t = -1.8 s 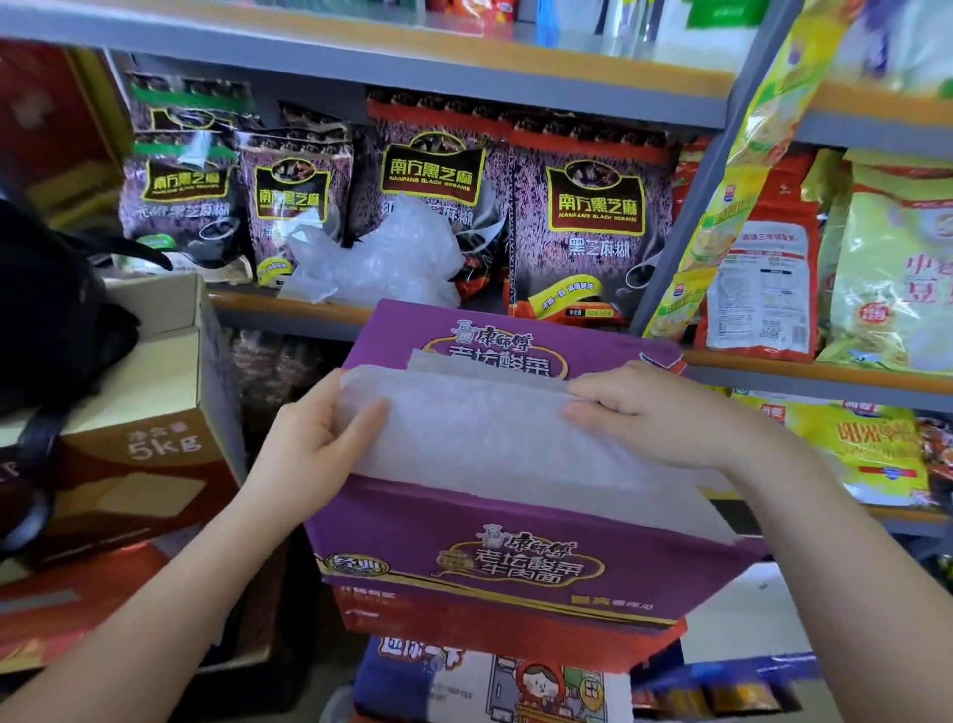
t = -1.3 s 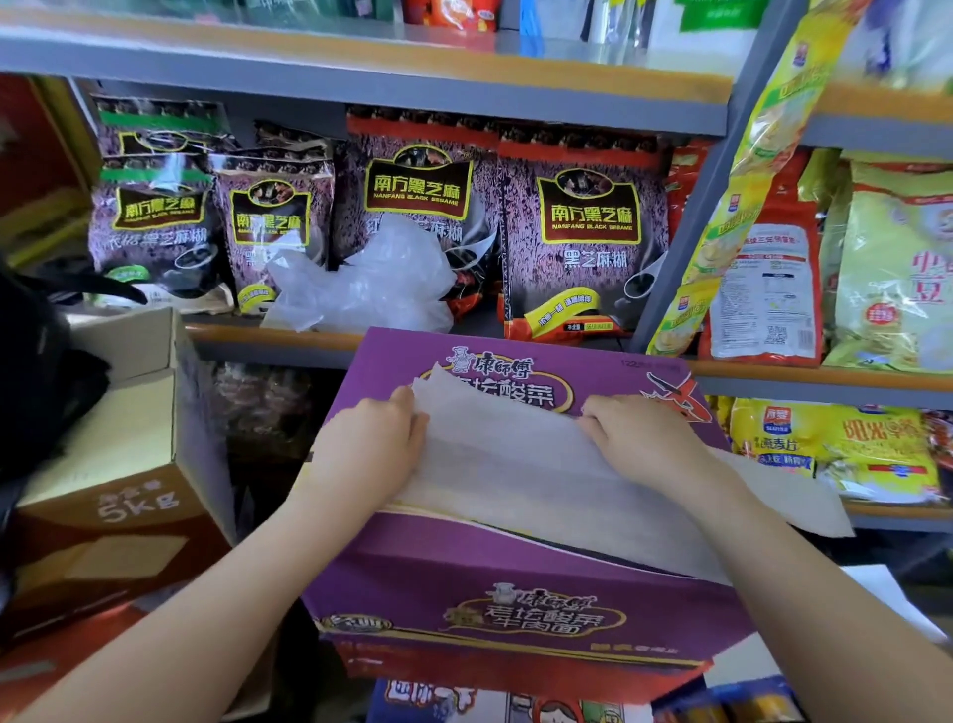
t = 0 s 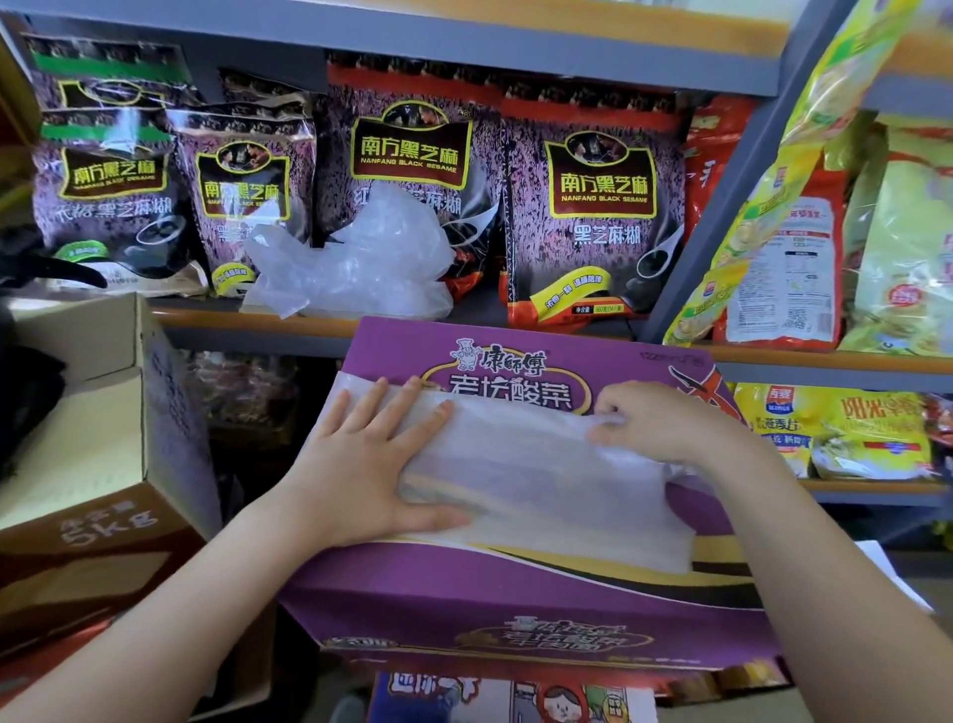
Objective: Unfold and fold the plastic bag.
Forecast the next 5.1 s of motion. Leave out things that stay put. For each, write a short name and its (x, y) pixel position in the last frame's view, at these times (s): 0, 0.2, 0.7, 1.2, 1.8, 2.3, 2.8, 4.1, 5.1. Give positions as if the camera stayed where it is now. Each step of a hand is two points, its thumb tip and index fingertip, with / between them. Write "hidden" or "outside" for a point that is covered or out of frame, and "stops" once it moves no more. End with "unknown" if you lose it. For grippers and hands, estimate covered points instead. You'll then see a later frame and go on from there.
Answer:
translucent white plastic bag: (514, 474) (514, 477) (524, 471) (549, 475) (530, 475) (490, 463) (570, 520) (489, 440) (478, 452)
left hand: (463, 523)/(453, 387) (497, 485)/(477, 399) (620, 577)/(570, 408) (610, 587)/(549, 407) (490, 509)/(435, 395) (585, 625)/(557, 537) (555, 599)/(544, 570) (502, 412)/(477, 337) (488, 362)/(457, 304)
right hand: (582, 431)/(608, 429) (601, 427)/(616, 434) (695, 428)/(706, 428) (570, 470)/(589, 406) (639, 462)/(703, 417) (572, 459)/(598, 428) (649, 513)/(640, 518) (548, 391)/(552, 398) (542, 402)/(563, 432)

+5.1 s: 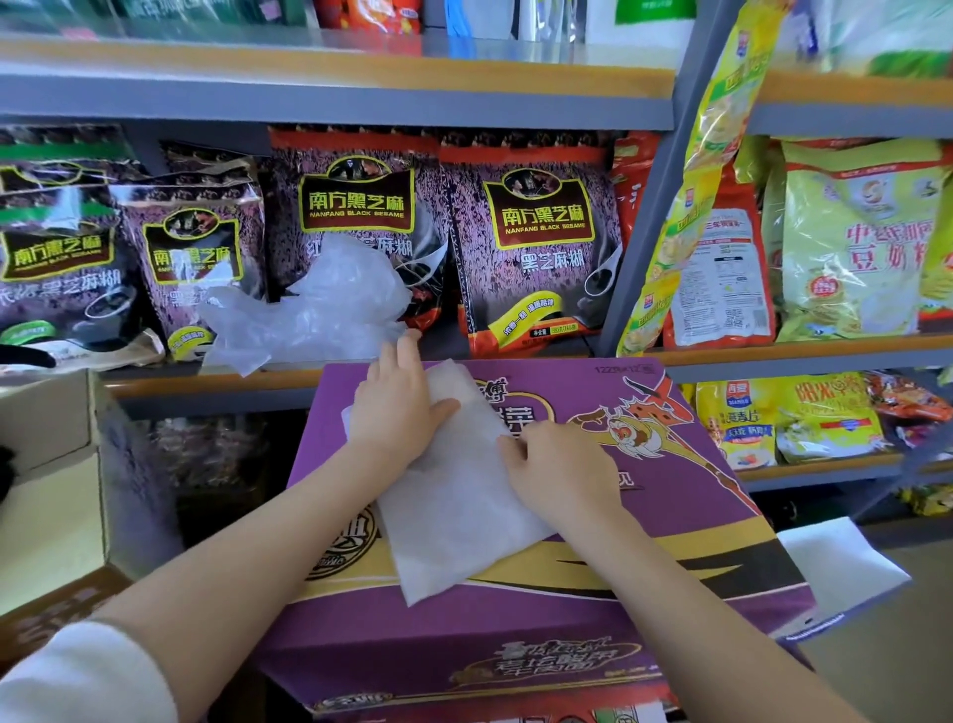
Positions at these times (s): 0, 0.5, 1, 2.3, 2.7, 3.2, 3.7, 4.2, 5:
translucent white plastic bag: (451, 484) (460, 485) (455, 492) (457, 489) (452, 484) (445, 474) (486, 487) (479, 474) (487, 475)
left hand: (452, 395)/(415, 342) (496, 543)/(472, 424) (494, 516)/(463, 377) (478, 598)/(399, 432) (483, 595)/(407, 432) (491, 624)/(448, 483) (441, 521)/(434, 562) (420, 479)/(392, 512) (465, 522)/(437, 427)
right hand: (506, 426)/(529, 454) (512, 430)/(527, 416) (526, 451)/(522, 427) (428, 400)/(428, 350) (514, 504)/(486, 445) (538, 505)/(500, 494) (523, 521)/(505, 489) (524, 433)/(540, 463) (531, 428)/(532, 438)

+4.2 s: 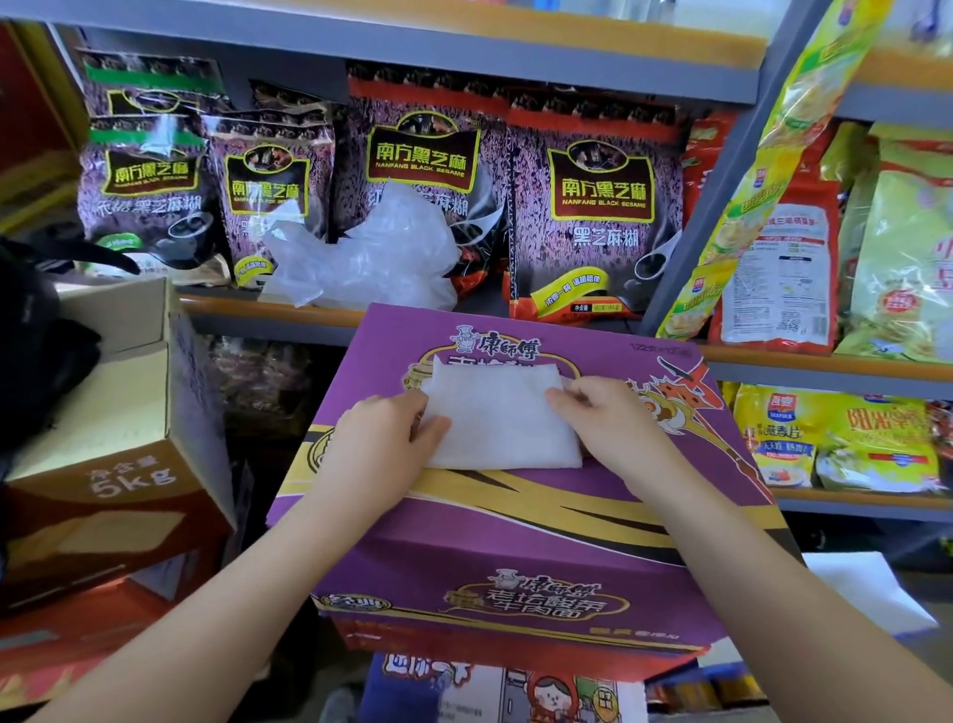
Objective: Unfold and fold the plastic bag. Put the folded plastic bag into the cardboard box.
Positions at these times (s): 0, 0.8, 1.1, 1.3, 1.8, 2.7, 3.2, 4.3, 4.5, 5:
translucent white plastic bag: (499, 417) (506, 419) (497, 420) (468, 425) (492, 423) (507, 503) (676, 564) (787, 608) (747, 616) hidden
left hand: (443, 412)/(414, 436) (479, 445)/(466, 370) (492, 457)/(470, 367) (490, 463)/(461, 368) (512, 430)/(518, 370) (478, 606)/(482, 479) (617, 575)/(573, 534) (713, 587)/(705, 590) (688, 581)/(678, 584) (712, 561)/(696, 559)
right hand: (547, 388)/(559, 420) (556, 385)/(555, 396) (544, 386)/(532, 339) (481, 414)/(481, 364) (510, 419)/(514, 366) (528, 588)/(514, 454) (738, 575)/(751, 583) (809, 585)/(814, 593) (764, 595)/(761, 604) (755, 577)/(755, 588)

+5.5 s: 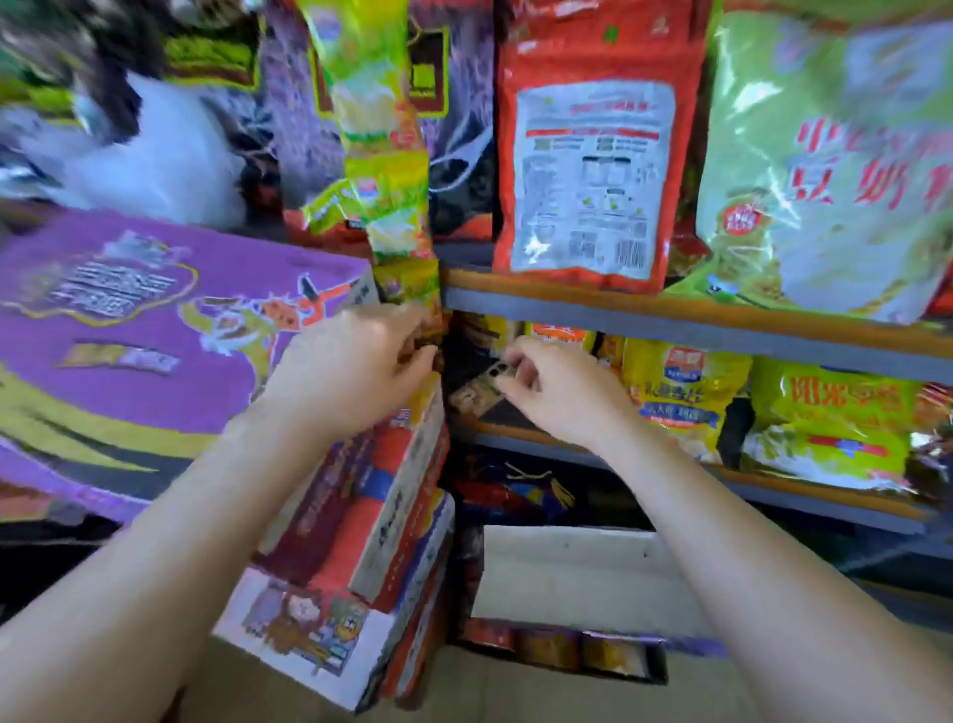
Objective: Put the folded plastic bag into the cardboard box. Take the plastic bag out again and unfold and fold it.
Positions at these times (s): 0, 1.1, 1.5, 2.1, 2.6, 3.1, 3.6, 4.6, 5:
translucent white plastic bag: (149, 164) (142, 171) (171, 164) (173, 144) (146, 145) (74, 168) (58, 293) outside (93, 430)
left hand: (440, 344)/(433, 323) (80, 180)/(85, 161) (171, 202)/(162, 170) (104, 160)/(90, 124) (127, 159)/(144, 147) (51, 166)/(22, 158) outside outside outside
right hand: (492, 372)/(498, 357) (172, 175)/(218, 141) (195, 111)/(180, 112) (259, 121)/(242, 109) (115, 161)/(147, 129) (91, 194)/(76, 156) (168, 250)/(189, 219) outside (148, 361)/(213, 314)

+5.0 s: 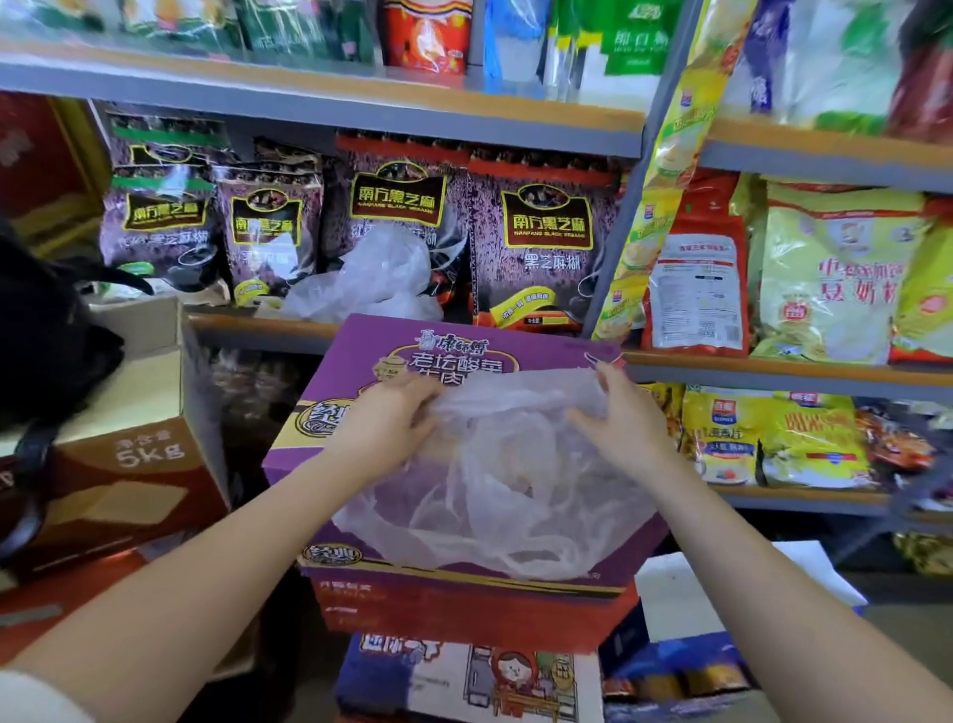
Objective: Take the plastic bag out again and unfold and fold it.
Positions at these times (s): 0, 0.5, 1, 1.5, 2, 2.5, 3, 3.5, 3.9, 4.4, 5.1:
translucent white plastic bag: (506, 474) (453, 474) (386, 483) (398, 474) (421, 489) (436, 485) (422, 484) (417, 483) (468, 482) (508, 489) (435, 504)
left hand: (437, 410)/(440, 393) (432, 346)/(416, 349) (414, 349)/(397, 349) (428, 393)/(406, 311) (429, 394)/(421, 380) (421, 397)/(418, 372) (444, 370)/(446, 371) (429, 377)/(443, 376) (430, 422)/(414, 401) (409, 416)/(388, 419) (483, 339)/(465, 350)
right hand: (567, 412)/(591, 378) (561, 350)/(534, 328) (503, 418)/(498, 415) (483, 333)/(474, 339) (468, 326)/(455, 334) (518, 331)/(503, 348) (510, 322)/(460, 343) (476, 335)/(472, 353) (560, 333)/(554, 348) (606, 357)/(596, 368) (485, 303)/(490, 322)

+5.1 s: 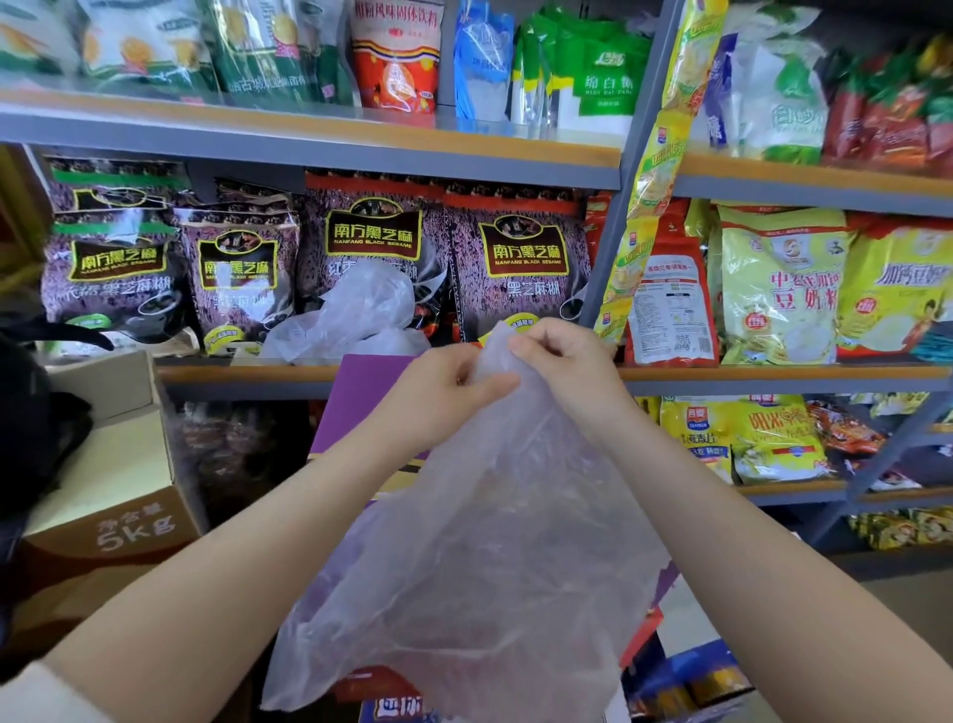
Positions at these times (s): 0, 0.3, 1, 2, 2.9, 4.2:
translucent white plastic bag: (484, 552) (475, 522) (488, 536) (505, 605) (518, 520) (553, 522)
left hand: (516, 374)/(493, 386) (416, 344)/(404, 377) (379, 387)/(372, 397) (507, 433)/(498, 454) (485, 332)/(466, 362) (544, 399)/(516, 411)
right hand: (509, 338)/(520, 357) (533, 413)/(523, 419) (579, 347)/(577, 367) (500, 499)/(527, 490) (504, 373)/(535, 353) (624, 430)/(632, 441)

